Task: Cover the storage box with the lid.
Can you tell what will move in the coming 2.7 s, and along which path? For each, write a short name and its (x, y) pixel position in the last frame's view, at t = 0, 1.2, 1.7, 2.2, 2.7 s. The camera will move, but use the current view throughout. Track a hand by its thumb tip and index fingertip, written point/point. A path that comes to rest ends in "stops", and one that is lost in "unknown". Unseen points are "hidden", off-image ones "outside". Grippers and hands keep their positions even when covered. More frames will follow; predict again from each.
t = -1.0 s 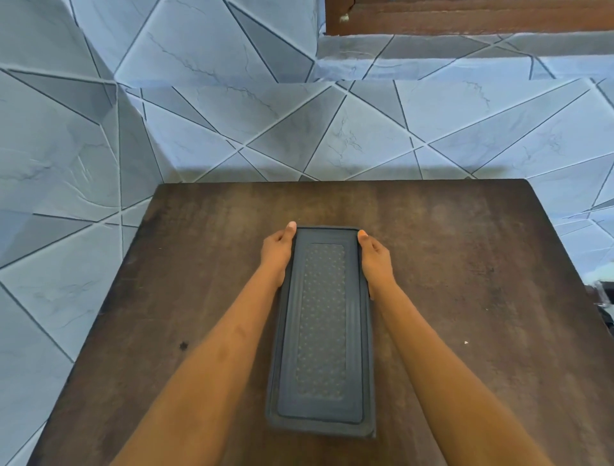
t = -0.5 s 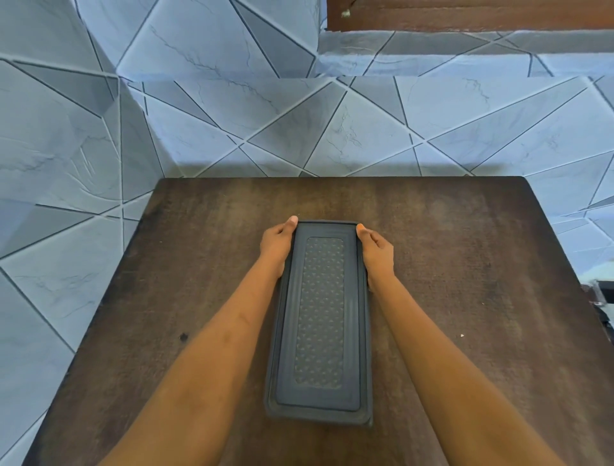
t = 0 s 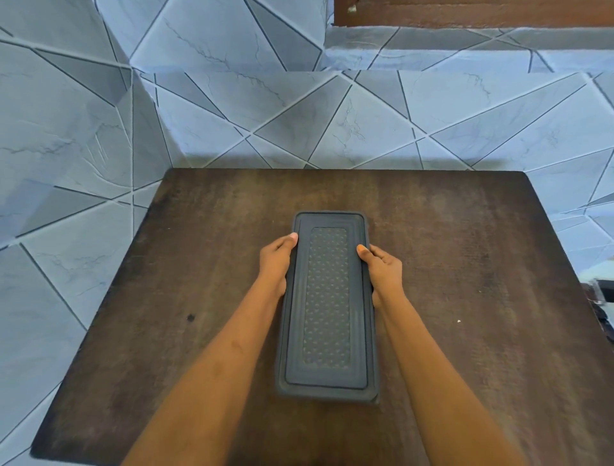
left hand: (298, 237)/(298, 238) (297, 303)/(298, 296) (295, 307)/(296, 303) (322, 355)/(298, 335) (331, 395)/(313, 309)
right hand: (357, 249)/(356, 246) (382, 321)/(375, 311) (385, 329)/(379, 320) (373, 349)/(379, 341) (348, 408)/(367, 324)

